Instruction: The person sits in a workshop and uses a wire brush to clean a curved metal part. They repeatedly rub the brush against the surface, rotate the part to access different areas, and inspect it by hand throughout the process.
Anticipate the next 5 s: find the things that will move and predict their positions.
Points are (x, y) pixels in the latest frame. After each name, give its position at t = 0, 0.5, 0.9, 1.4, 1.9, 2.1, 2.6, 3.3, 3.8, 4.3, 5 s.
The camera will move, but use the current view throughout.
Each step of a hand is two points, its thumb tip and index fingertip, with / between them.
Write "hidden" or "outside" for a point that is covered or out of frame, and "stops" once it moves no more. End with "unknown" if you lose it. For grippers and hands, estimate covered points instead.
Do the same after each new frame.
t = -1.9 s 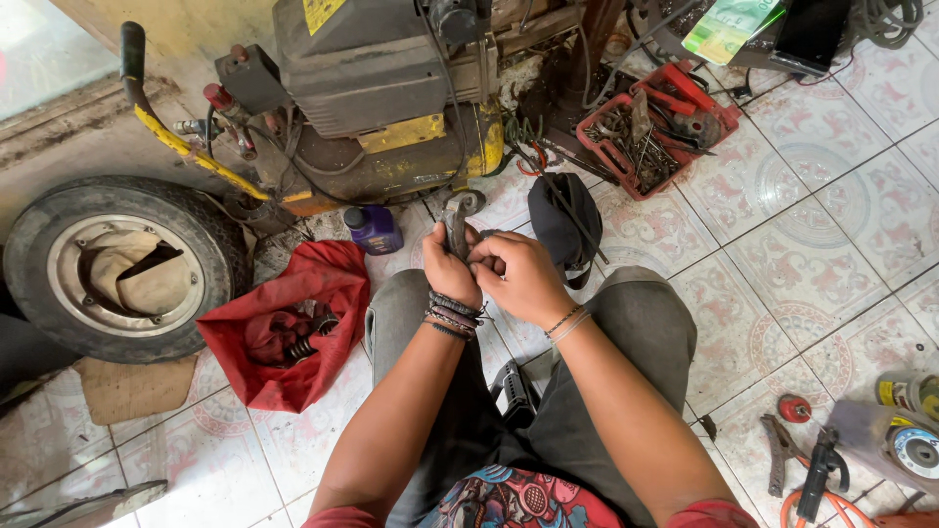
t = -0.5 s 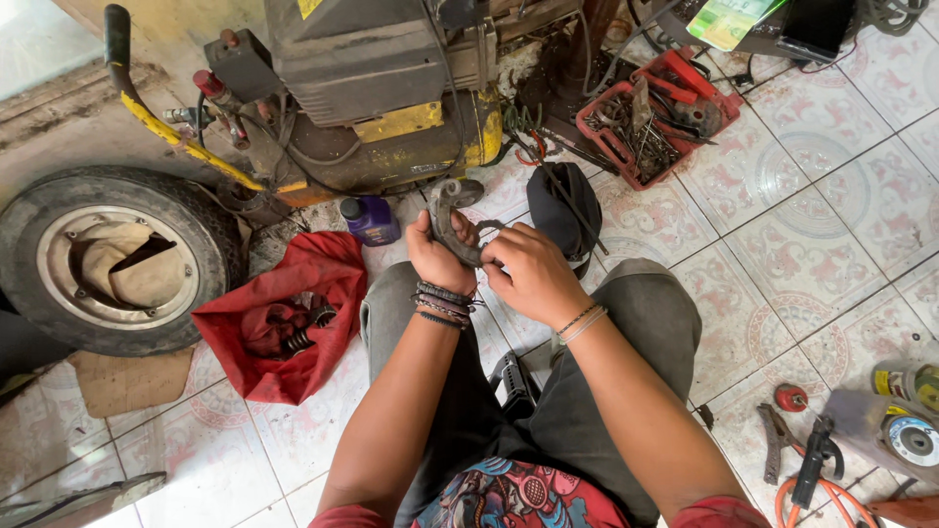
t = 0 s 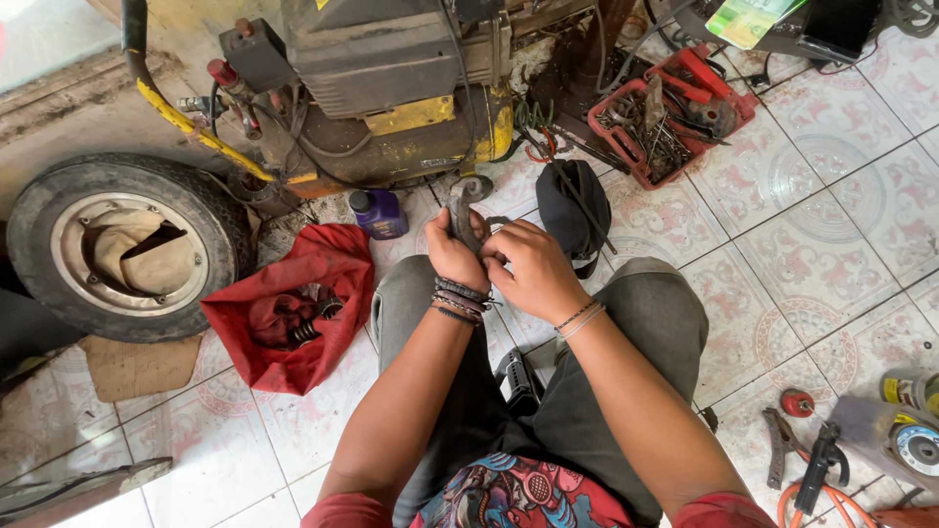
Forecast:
left hand: (444, 218)/(476, 236) (443, 215)/(477, 236) (443, 216)/(476, 236) (442, 214)/(476, 233) (446, 215)/(481, 235) (448, 213)/(482, 235) (429, 210)/(465, 232) (435, 216)/(471, 236) (432, 219)/(468, 239) (424, 215)/(460, 233) (442, 215)/(476, 237)
right hand: (491, 265)/(492, 266) (493, 264)/(492, 268) (494, 263)/(493, 267) (496, 266)/(500, 271) (495, 267)/(495, 271) (500, 272)/(504, 276) (522, 254)/(524, 256) (504, 267)/(506, 270) (494, 268)/(495, 268) (489, 267)/(487, 267) (486, 269)/(489, 269)

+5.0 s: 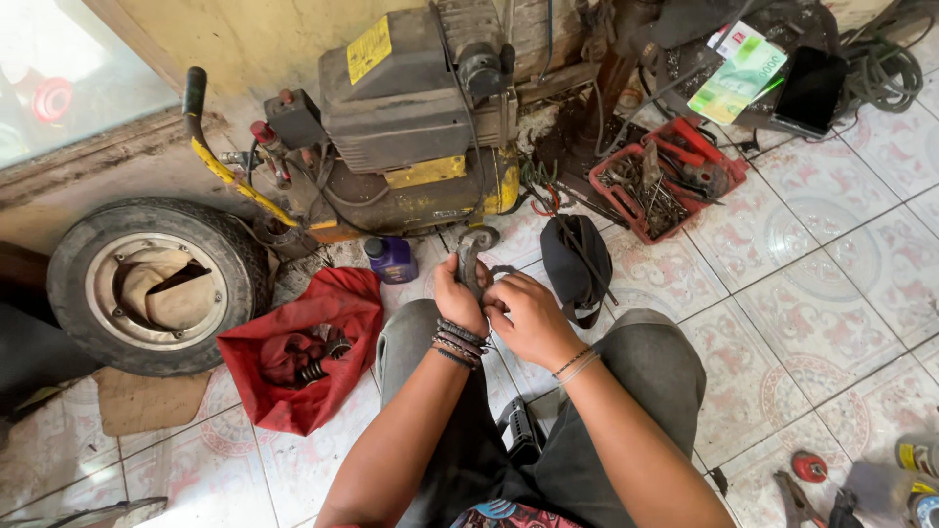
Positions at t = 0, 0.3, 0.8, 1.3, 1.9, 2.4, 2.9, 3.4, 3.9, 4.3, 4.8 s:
curved metal brake shoe: (467, 267) (467, 266) (459, 272) (461, 274) (466, 270) (452, 274) (463, 274) (464, 268) (467, 267) (488, 270) (505, 277)
left hand: (451, 262)/(482, 284) (454, 262)/(483, 284) (442, 261)/(475, 280) (444, 261)/(478, 282) (450, 262)/(480, 285) (433, 259)/(467, 277) (445, 261)/(477, 282) (447, 264)/(477, 285) (452, 266)/(481, 284) (473, 278)/(480, 269) (492, 277)/(506, 299)
right hand: (490, 313)/(493, 314) (490, 315)/(491, 314) (493, 316)/(495, 316) (490, 313)/(489, 313) (488, 315)/(487, 315) (503, 313)/(502, 311) (495, 320)/(494, 317) (485, 314)/(485, 311) (484, 312)/(485, 306) (495, 295)/(494, 290) (509, 293)/(509, 289)

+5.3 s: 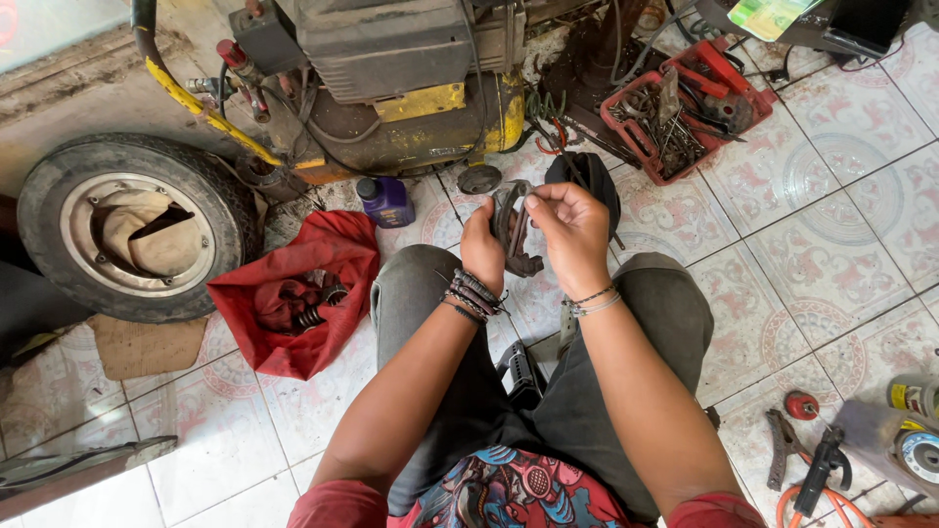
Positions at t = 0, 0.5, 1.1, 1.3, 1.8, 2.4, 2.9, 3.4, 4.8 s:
small dark wire brush: hidden hidden (553, 205) (551, 206) (540, 202) (531, 221) (528, 228) (542, 217) (527, 245)
left hand: (478, 208)/(500, 228) (489, 205)/(501, 217) (484, 193)/(520, 203) (475, 198)/(521, 214) (482, 212)/(518, 224) (492, 206)/(515, 222) (480, 204)/(505, 224) (483, 209)/(517, 232) (487, 208)/(501, 211)
right hand: (530, 205)/(535, 201) (518, 211)/(522, 206) (574, 201)/(568, 196) (546, 219)/(548, 197) (538, 208)/(534, 196) (516, 217)/(512, 203) (511, 223)/(505, 212) (528, 208)/(523, 197) (504, 240)/(495, 227)

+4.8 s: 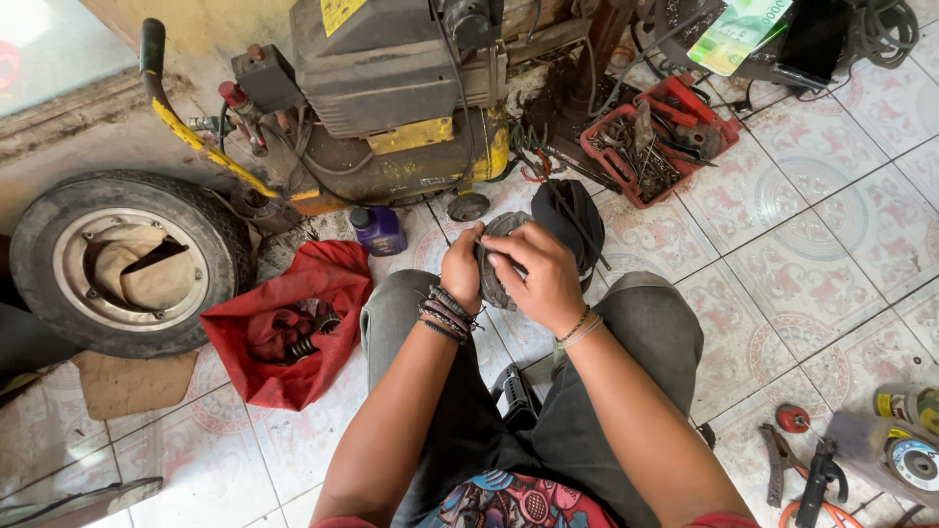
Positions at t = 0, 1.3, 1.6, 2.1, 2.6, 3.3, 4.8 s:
small dark wire brush: (515, 265) (533, 245) (535, 247) (529, 242) (517, 260) (509, 265) (530, 239)
left hand: (476, 234)/(489, 237) (481, 232)/(508, 257) (482, 233)/(506, 265) (478, 233)/(506, 261) (477, 232)/(500, 250) (471, 236)/(491, 245) (481, 233)/(501, 265)
right hand: (494, 261)/(485, 249) (517, 239)/(512, 223) (517, 247)/(512, 231) (516, 241)/(511, 225) (500, 255)/(494, 241) (493, 261)/(486, 248) (517, 237)/(514, 221)

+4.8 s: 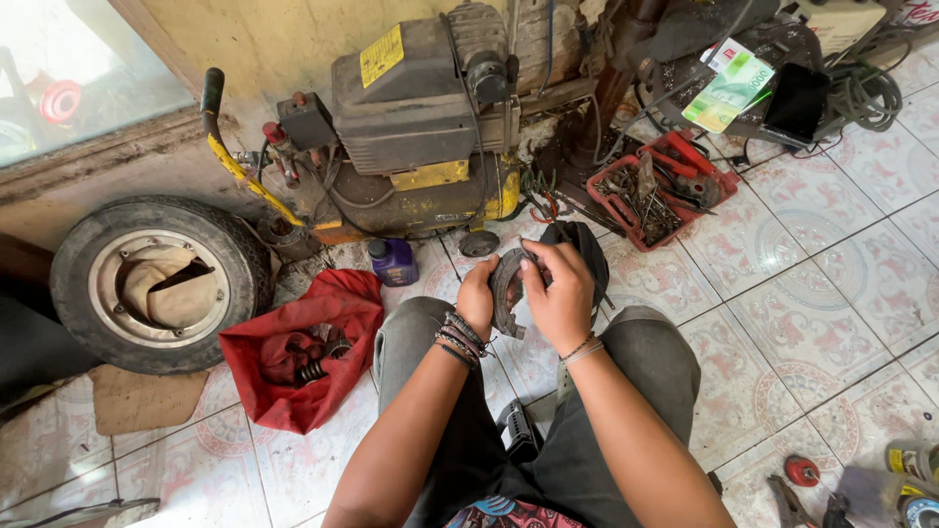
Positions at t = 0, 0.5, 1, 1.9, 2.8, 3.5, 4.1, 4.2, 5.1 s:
small dark wire brush: (540, 268) (520, 294) (537, 272) (524, 288) (523, 291) (523, 287) (531, 290) stops
left hand: (493, 264)/(512, 294) (484, 267)/(503, 273) (500, 264)/(516, 294) (491, 261)/(504, 275) (496, 272)/(512, 280) (487, 274)/(503, 283) (487, 261)/(502, 273) (485, 262)/(502, 275) (491, 265)/(510, 280)
right hand: (528, 266)/(526, 252) (503, 290)/(494, 275) (525, 270)/(522, 253) (509, 284)/(504, 266) (510, 290)/(501, 273) (509, 288)/(500, 270) (517, 285)/(507, 266) stops

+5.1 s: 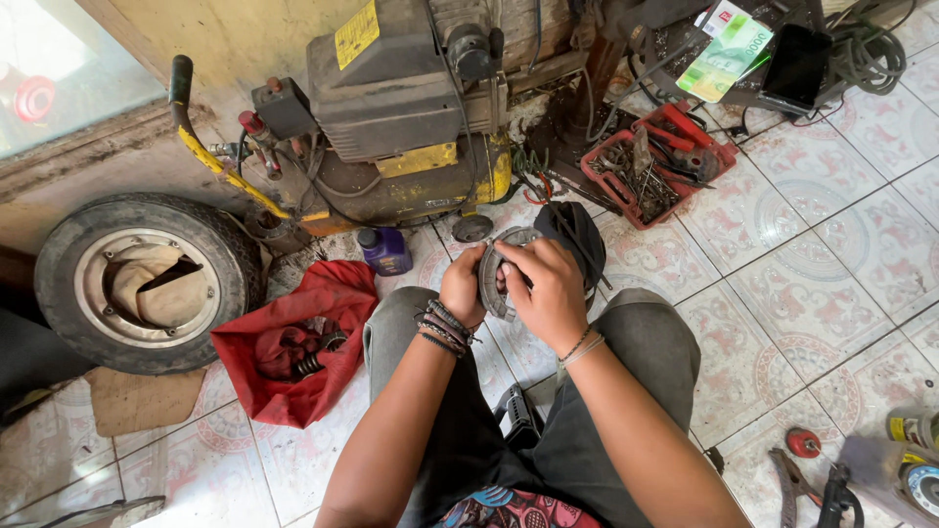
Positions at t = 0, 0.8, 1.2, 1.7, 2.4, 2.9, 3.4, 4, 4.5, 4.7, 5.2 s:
right hand: (511, 272)/(499, 255) (524, 259)/(512, 238) (533, 253)/(523, 233) (508, 274)/(490, 256) (524, 260)/(508, 243) (523, 261)/(511, 240) (508, 271)/(493, 249) (501, 276)/(489, 255) (521, 257)/(511, 232) (510, 269)/(497, 246) (509, 269)/(498, 247)

